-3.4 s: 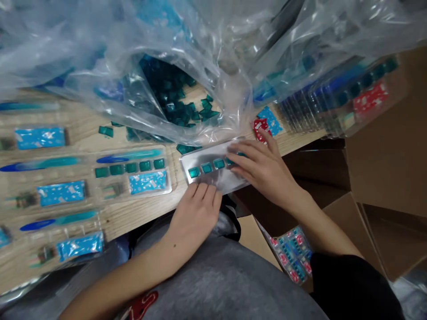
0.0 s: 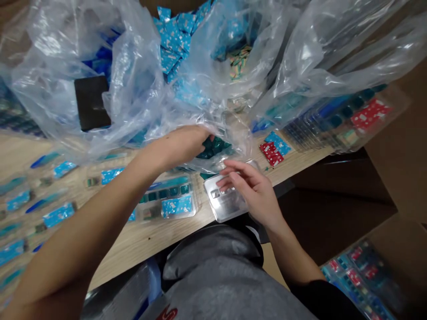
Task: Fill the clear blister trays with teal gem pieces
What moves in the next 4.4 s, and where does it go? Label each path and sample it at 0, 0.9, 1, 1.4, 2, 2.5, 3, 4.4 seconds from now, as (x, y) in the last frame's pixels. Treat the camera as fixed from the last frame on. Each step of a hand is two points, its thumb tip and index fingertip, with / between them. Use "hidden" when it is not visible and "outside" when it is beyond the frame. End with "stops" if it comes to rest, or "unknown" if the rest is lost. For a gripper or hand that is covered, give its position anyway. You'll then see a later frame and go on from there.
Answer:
handful of teal gem pieces: hidden (210, 165) (208, 171) (194, 189) (189, 201) (182, 207) (189, 214) (254, 204)
teal gem piece: hidden hidden hidden hidden (169, 197) (158, 197) (125, 204) (216, 198)
right hand: (228, 170)/(221, 162) (212, 138)/(201, 143) (208, 147)/(196, 147) (185, 185)/(177, 164) (175, 191)/(175, 185) (166, 197)/(169, 192) (179, 199)/(184, 194) (245, 194)/(244, 194)

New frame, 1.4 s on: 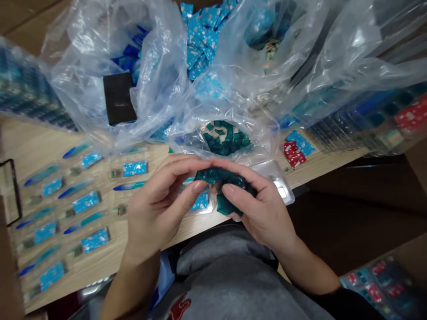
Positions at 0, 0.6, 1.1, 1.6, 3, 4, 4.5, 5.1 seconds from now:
handful of teal gem pieces: (225, 187) (221, 199) (215, 205) (220, 212) (277, 206) (265, 208) (261, 210) (259, 210)
teal gem piece: hidden (199, 193) (189, 192) (158, 198) (234, 198) (232, 195) hidden hidden
left hand: (204, 180)/(213, 163) (191, 191)/(200, 187) (181, 190)/(184, 197) (159, 189)/(153, 188) (229, 198)/(237, 194) (229, 203)/(239, 189) (242, 206)/(251, 192) (236, 210)/(241, 202)
right hand: (218, 182)/(207, 160) (207, 187)/(206, 182) (199, 193)/(201, 188) (211, 197)/(212, 192) (267, 195)/(265, 196) (262, 194)/(254, 195) (251, 204)/(244, 196) (242, 206)/(238, 194)

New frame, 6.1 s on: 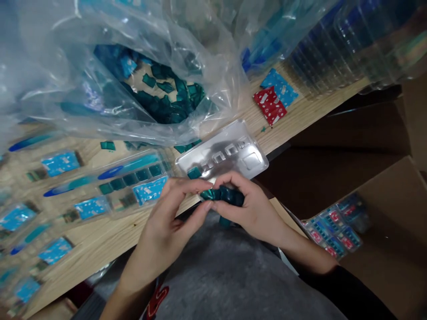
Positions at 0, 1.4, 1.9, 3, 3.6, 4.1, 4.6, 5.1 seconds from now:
handful of teal gem pieces: (230, 200) (241, 179) (254, 177) (248, 191) (291, 161) (258, 178) (247, 184) (281, 164)
teal gem piece: (209, 195) (208, 166) stops
teal gem piece: hidden (201, 191) (221, 182) (217, 207) (225, 159) hidden hidden hidden
teal gem piece: hidden hidden hidden hidden hidden hidden (219, 173) (233, 171)
left hand: (208, 200)/(210, 183) (198, 198)/(201, 180) (221, 192)/(228, 172) (222, 212)/(224, 201) (222, 165)/(230, 155) (223, 174)/(243, 150) (220, 186)/(226, 161) (233, 176)/(239, 168)
right hand: (209, 201)/(213, 190) (223, 172)/(223, 165) (235, 175)/(232, 167) (237, 183)/(229, 184) (270, 151)/(268, 154) (261, 156)/(235, 170) (236, 161)/(226, 169) (264, 147)/(263, 153)

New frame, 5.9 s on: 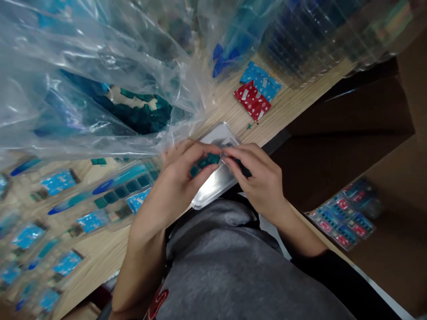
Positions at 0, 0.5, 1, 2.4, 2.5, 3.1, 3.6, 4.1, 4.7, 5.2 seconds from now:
handful of teal gem pieces: (242, 167) (243, 172) hidden (241, 167) (241, 167) (240, 163) (267, 160) (249, 168) (261, 170) (257, 198)
teal gem piece: (213, 159) (219, 156) (221, 154) (215, 158) (215, 161) (218, 155) (220, 155) hidden hidden (215, 155)
teal gem piece: hidden hidden hidden hidden hidden hidden hidden hidden (230, 167) (236, 200)
left hand: (218, 164)/(222, 153) (224, 160)/(222, 149) (213, 155)/(215, 153) (211, 162)/(218, 148) (211, 165)/(215, 148) (210, 155)/(216, 151) (224, 162)/(227, 149) (248, 169)/(261, 154) (222, 182)/(228, 162) (224, 204)/(228, 205)
right hand: (226, 160)/(217, 158) (228, 163)/(215, 154) (223, 161)/(218, 163) (217, 164)/(214, 156) (214, 167)/(215, 161) (223, 158)/(222, 161) (270, 121)/(246, 145) (286, 115)/(209, 151) (232, 168)/(233, 160) (229, 209)/(227, 190)

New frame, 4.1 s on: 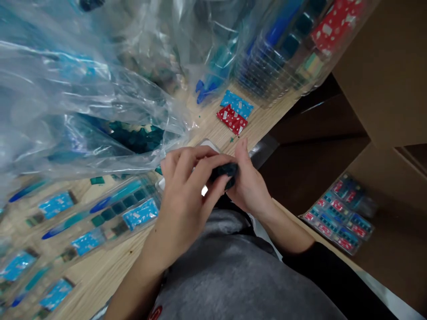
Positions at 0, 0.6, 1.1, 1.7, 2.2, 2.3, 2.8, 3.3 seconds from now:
handful of teal gem pieces: (225, 173) (231, 173) (232, 196) (223, 199) (240, 168) hidden hidden hidden
teal gem piece: hidden (210, 173) (217, 200) (205, 193) (219, 163) (216, 158) (215, 157) (213, 156)
left hand: (225, 174)/(233, 161) (204, 186)/(206, 170) (208, 206)/(208, 204) (202, 197)/(197, 188) (194, 163)/(200, 155) (196, 160)/(205, 154) (202, 133)/(201, 129) (196, 206)/(200, 209)
right hand: (243, 132)/(195, 163) (207, 173)/(211, 167) (212, 209)/(208, 192) (212, 199)/(196, 188) (224, 169)/(214, 163) (222, 160)/(210, 157) (216, 160)/(206, 159) (235, 167)/(227, 163)

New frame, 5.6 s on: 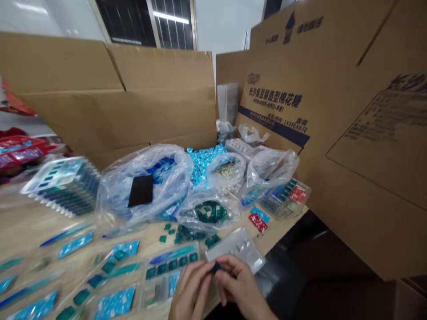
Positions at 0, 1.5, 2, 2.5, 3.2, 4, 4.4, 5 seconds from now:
handful of teal gem pieces: (216, 268) (220, 262) (226, 271) hidden hidden hidden hidden hidden
teal gem piece: hidden hidden (224, 268) (227, 258) (224, 262) (220, 272) (209, 260) (204, 253)
teal gem piece: hidden hidden (217, 272) (186, 268) (223, 288) (220, 315) (210, 302) (207, 279)
left hand: (205, 274)/(213, 261) (216, 273)/(213, 263) (218, 275)/(216, 275) (195, 271)/(186, 278) (224, 293)/(225, 297) (218, 313)/outside (209, 306)/(209, 304) (203, 281)/(206, 285)
right hand: (211, 274)/(209, 268) (222, 263)/(219, 255) (222, 270)/(222, 267) (232, 256)/(226, 255) (225, 263)/(220, 259) (219, 272)/(214, 267) (212, 259)/(207, 259) (208, 285)/(200, 277)

